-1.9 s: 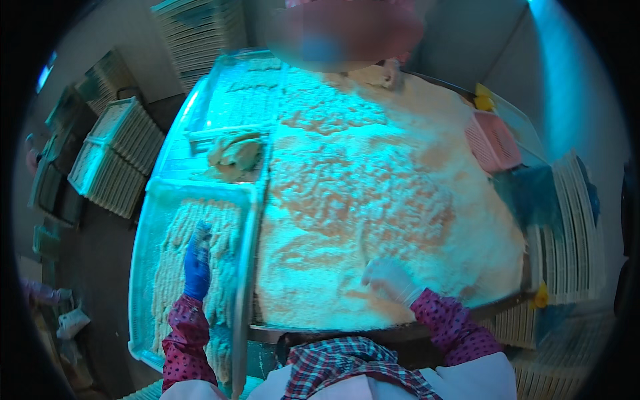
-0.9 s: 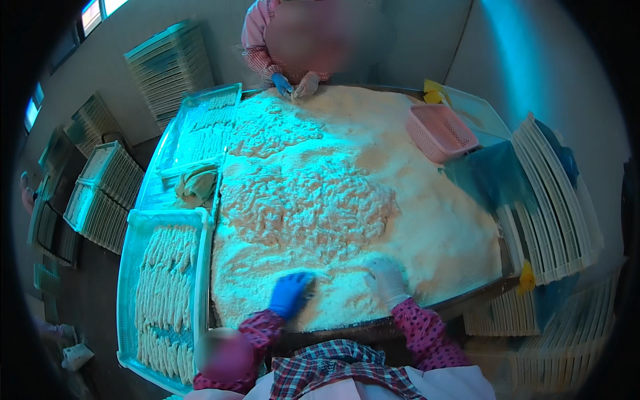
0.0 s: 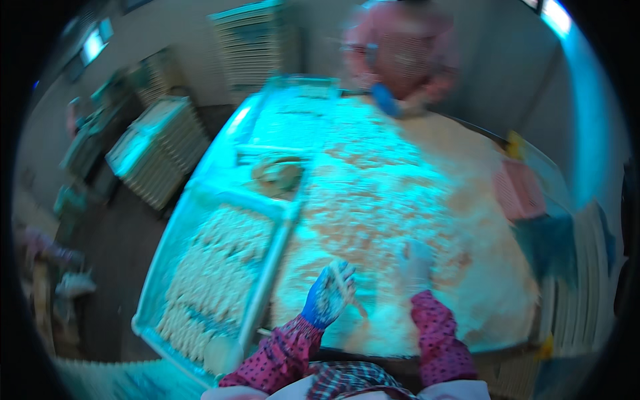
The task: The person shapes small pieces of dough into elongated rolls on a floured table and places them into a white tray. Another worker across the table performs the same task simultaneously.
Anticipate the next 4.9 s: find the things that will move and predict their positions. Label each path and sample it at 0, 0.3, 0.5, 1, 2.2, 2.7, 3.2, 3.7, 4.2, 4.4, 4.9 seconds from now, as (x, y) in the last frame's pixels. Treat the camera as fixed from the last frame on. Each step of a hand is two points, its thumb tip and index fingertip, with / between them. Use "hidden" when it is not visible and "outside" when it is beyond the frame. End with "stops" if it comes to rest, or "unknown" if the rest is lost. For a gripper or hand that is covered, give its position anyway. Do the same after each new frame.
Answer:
floured dough roll: (345, 288) (170, 247) (158, 247) (160, 282) hidden hidden hidden hidden hidden hidden hidden
floured dough roll: hidden hidden hidden (433, 246) (402, 283) (385, 304) (343, 292) (326, 298) (376, 316) (381, 314) (326, 314)
left hand: (321, 269)/(339, 263) (159, 241)/(169, 232) (152, 244)/(161, 241) (156, 261)/(164, 263) (336, 315)/(340, 308) (350, 316)/(358, 298) (349, 295)/(348, 288) (318, 288)/(328, 283) (362, 302)/(381, 289) (371, 309)/(377, 297) (309, 299)/(324, 290)
right hand: (399, 252)/(405, 247) (404, 252)/(408, 247) (403, 253)/(407, 246) (425, 246)/(427, 245) (413, 285)/(415, 279) (408, 314)/(412, 307) (392, 318)/(392, 307) (367, 301)/(365, 289) (375, 309)/(374, 286) (386, 300)/(387, 276) (338, 322)/(334, 300)

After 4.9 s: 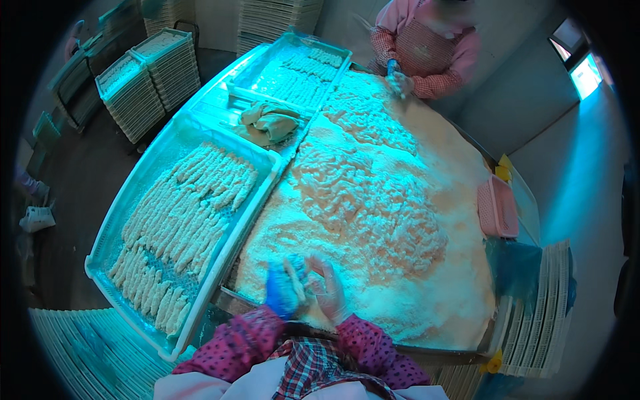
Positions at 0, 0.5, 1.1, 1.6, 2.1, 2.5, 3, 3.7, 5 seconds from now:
floured dough roll: (295, 281) (288, 276) (340, 278) (285, 280) (114, 257) (133, 234) hidden hidden hidden
floured dough roll: hidden hidden hidden hidden hidden (341, 235) (371, 286) (347, 290) (250, 183)
left hand: (281, 262)/(297, 255) (263, 265)/(284, 255) (327, 269)/(344, 266) (270, 260)/(289, 258) (99, 245)/(110, 240) (125, 230)/(135, 219) (337, 286)/(347, 270) (335, 273)/(347, 260) (257, 192)/(259, 171)
right hand: (311, 292)/(310, 268) (297, 263)/(296, 244) (322, 296)/(321, 267) (336, 221)/(343, 203) (339, 187)/(338, 185) (348, 245)/(346, 235) (374, 301)/(391, 286) (341, 287)/(357, 259) (380, 300)/(386, 288)

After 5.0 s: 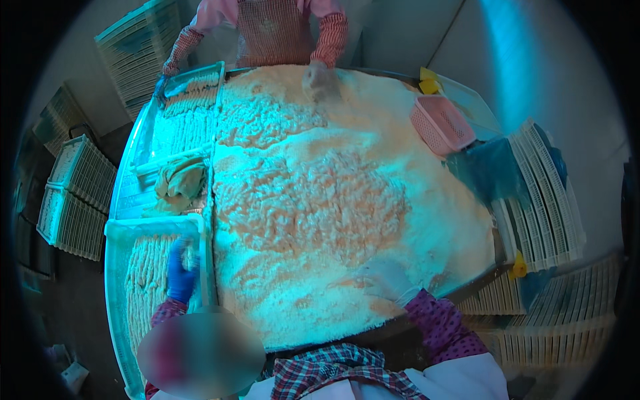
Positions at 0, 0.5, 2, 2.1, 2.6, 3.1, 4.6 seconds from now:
floured dough roll: (348, 282) (350, 276) (137, 351) (133, 342) hidden hidden hidden
floured dough roll: hidden hidden (389, 211) (390, 209) (343, 289) (310, 287) (309, 301)
left hand: (200, 258)/(190, 240) (326, 293)/(331, 273) (126, 353)/(125, 346) (129, 341)/(122, 334) (328, 292)/(322, 272) (313, 293)/(309, 285) (292, 293)/(303, 272)
right hand: (365, 285)/(364, 272) (383, 283)/(381, 271) (378, 214)/(380, 209) (378, 215)/(379, 214) (361, 281)/(360, 271) (386, 233)/(388, 226) (300, 308)/(294, 274)

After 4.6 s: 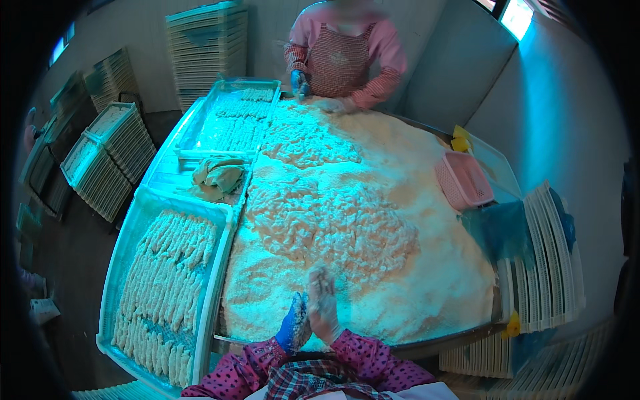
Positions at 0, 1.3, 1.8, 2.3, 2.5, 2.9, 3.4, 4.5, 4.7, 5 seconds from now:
floured dough roll: hidden (320, 302) (326, 293) (315, 302) (295, 302) (285, 291) (339, 295) (337, 304) (337, 309) (337, 325)
left hand: (294, 298)/(308, 283) (285, 298)/(284, 276) (321, 304)/(329, 291) (313, 310)/(314, 292) (298, 306)/(299, 293) (286, 299)/(287, 284) (330, 315)/(335, 293) (317, 303)/(321, 288) (324, 313)/(323, 299) (341, 310)/(343, 296)
right hand: (298, 310)/(301, 279) (354, 315)/(358, 300) (389, 267)/(392, 257) (397, 271)/(397, 267) (400, 271)/(403, 265) (398, 266)/(403, 264) (349, 314)/(352, 295) (363, 316)/(365, 304) (352, 314)/(354, 301) (342, 308)/(340, 288)

